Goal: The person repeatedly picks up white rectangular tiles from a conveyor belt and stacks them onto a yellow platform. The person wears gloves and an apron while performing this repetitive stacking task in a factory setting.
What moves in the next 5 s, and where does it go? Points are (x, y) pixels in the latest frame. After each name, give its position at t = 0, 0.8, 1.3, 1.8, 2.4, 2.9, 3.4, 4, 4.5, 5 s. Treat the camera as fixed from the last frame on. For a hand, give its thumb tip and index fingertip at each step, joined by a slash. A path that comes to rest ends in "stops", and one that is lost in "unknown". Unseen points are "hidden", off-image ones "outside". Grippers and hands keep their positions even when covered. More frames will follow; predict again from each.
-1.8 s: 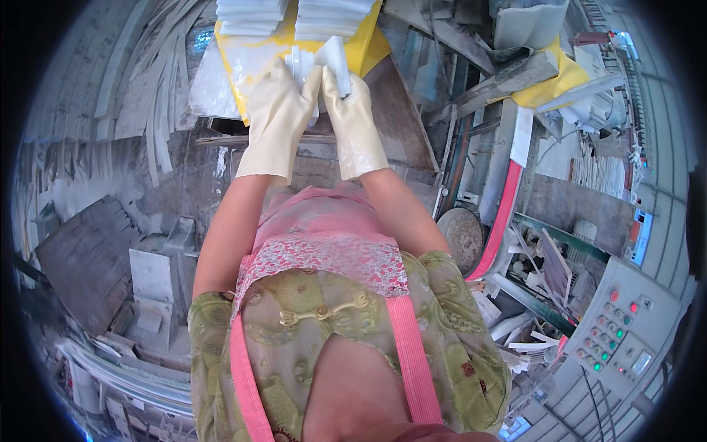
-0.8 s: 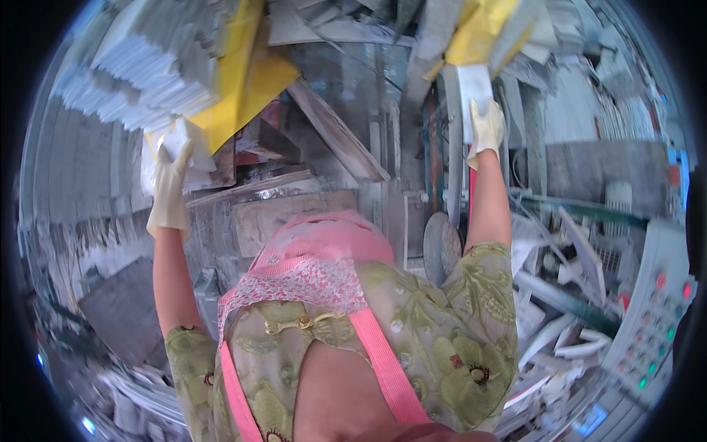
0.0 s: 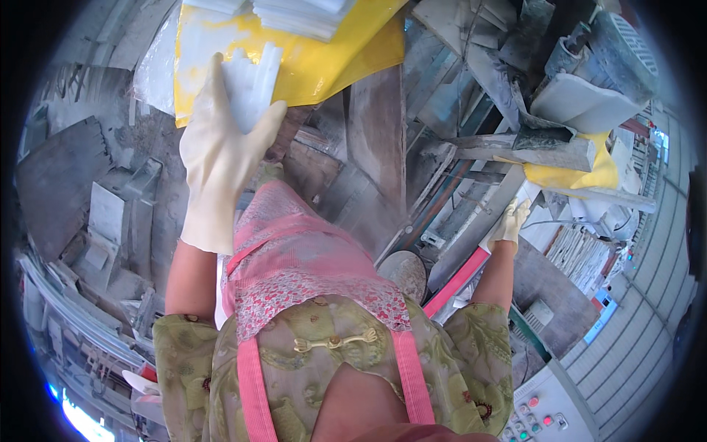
bundle of white square tiles: (250, 88) (264, 93) (262, 91) (262, 86) (261, 89) (259, 89) (260, 89) (259, 89) (260, 89) (254, 93)
left hand: (278, 106)/(209, 59) (286, 116)/(223, 55) (288, 119)/(215, 58) (289, 110)/(216, 51) (285, 115)/(216, 59) (285, 115)/(216, 56) (285, 115)/(216, 58) (286, 114)/(216, 57) (284, 114)/(216, 58) (279, 114)/(215, 59)
right hand: (514, 200)/(527, 199) (519, 209)/(528, 213) (517, 209)/(523, 209) (490, 95)/(504, 84) (519, 73)/(526, 72) (517, 74)/(531, 75) (516, 73)/(531, 75) (515, 74)/(531, 77) (512, 76)/(521, 75) (496, 71)/(523, 65)

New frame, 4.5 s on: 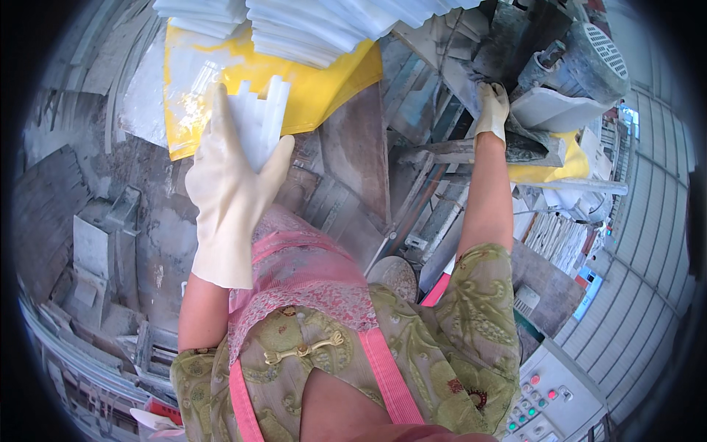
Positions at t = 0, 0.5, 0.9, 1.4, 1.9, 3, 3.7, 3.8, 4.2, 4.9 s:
bundle of white square tiles: (257, 119) (251, 123) (249, 124) (248, 125) (241, 124) stops
left hand: (282, 143)/(211, 88) (277, 143)/(209, 89) (276, 144)/(207, 89) (276, 148)/(206, 90) (268, 146)/(202, 92) (252, 155)/(194, 95) (261, 154)/(198, 95) stops
right hand: (483, 83)/(492, 80) (469, 80)/(494, 72) (464, 83)/(483, 70) (459, 90)/(478, 74) (477, 72)/(485, 72) (465, 79)/(469, 66) (492, 84)/(486, 77) (490, 84)/(484, 77) (491, 83)/(490, 75) (487, 86)/(491, 79)

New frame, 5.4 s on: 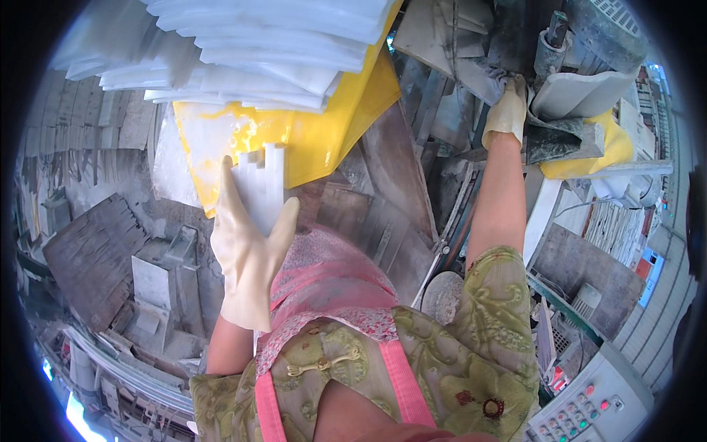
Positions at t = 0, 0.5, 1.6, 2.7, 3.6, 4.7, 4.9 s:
right hand: (511, 83)/(518, 74) (512, 81)/(520, 74) (499, 66)/(519, 62) (508, 78)/(515, 75) (504, 65)/(504, 65) (502, 68)/(508, 67) (499, 66)/(509, 59)

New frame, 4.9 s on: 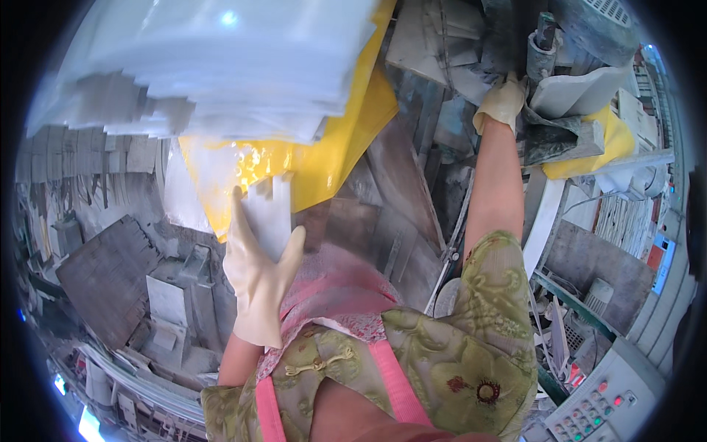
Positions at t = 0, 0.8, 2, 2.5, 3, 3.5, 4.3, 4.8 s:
bundle of white square tiles: (267, 214) (252, 189) (227, 190) (301, 184) (299, 176) (280, 196) (262, 176) (278, 188)
white square tile: hidden hidden (485, 308) (508, 315) (392, 205) (301, 199) hidden hidden
white square tile: hidden hidden hidden hidden hidden (512, 313) (504, 301) (517, 277)
left hand: (294, 233)/(225, 191) (274, 188)/(215, 148) (257, 183)/(231, 150) (338, 203)/(276, 166) (329, 200)/(278, 164) (305, 196)/(260, 144) (280, 184)/(221, 139) (305, 200)/(238, 144)
right hand: (497, 73)/(507, 65) (502, 254)/(509, 251) (475, 309)/(504, 300) (509, 310)/(515, 306) (394, 200)/(386, 179) (301, 197)/(294, 153) (492, 299)/(514, 293) (500, 278)/(526, 267)

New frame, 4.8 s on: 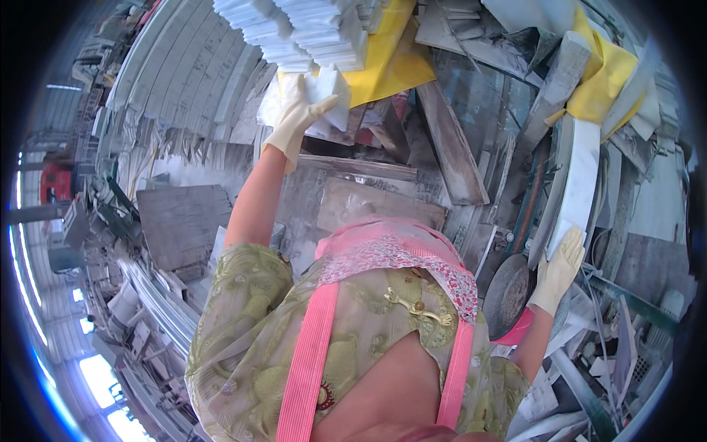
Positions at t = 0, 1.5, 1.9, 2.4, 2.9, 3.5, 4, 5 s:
bundle of white square tiles: (324, 99) (327, 96) (326, 99) (322, 101) (322, 100) (323, 98) (326, 96) (304, 105)
left hand: (337, 101)/(304, 74) (348, 91)/(328, 78) (343, 102)/(309, 94) (336, 110)/(290, 86) (333, 100)/(306, 86) (335, 103)/(307, 79) (339, 104)/(297, 86) (295, 101)/(303, 96)
right hand: (549, 250)/(575, 228) (319, 138)/(355, 101) (330, 132)/(347, 108) (346, 133)/(349, 122) (405, 134)/(400, 135) (486, 182)/(486, 174) (484, 185)/(481, 179) (339, 115)/(341, 117)

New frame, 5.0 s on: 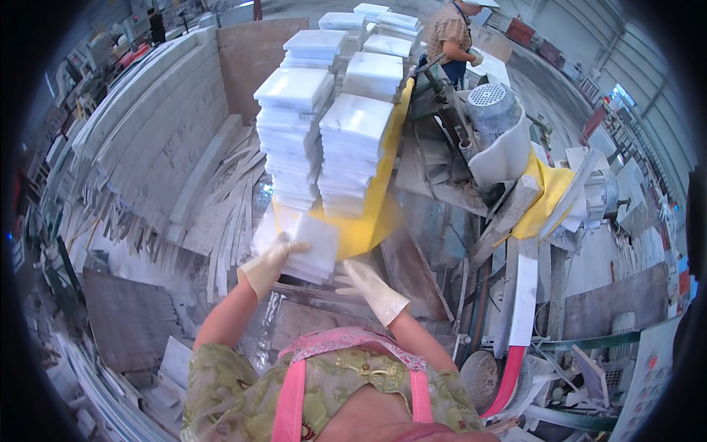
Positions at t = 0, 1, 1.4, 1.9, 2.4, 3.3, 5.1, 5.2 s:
bundle of white square tiles: (310, 248) (405, 262) (454, 219) (437, 208) (444, 191) (396, 24) hidden hidden
left hand: (308, 246)/(304, 236) (400, 262)/(392, 245) (457, 220)/(433, 199) (437, 203)/(421, 194) (449, 189)/(422, 175) outside/(385, 9) (486, 154)/(485, 148) (476, 177)/(475, 170)
right hand: (347, 263)/(339, 261) (439, 265)/(420, 249) (470, 227)/(459, 209) (461, 208)/(449, 194) (466, 193)/(450, 180) outside/(408, 13) (547, 356)/(543, 358) (540, 362)/(538, 364)

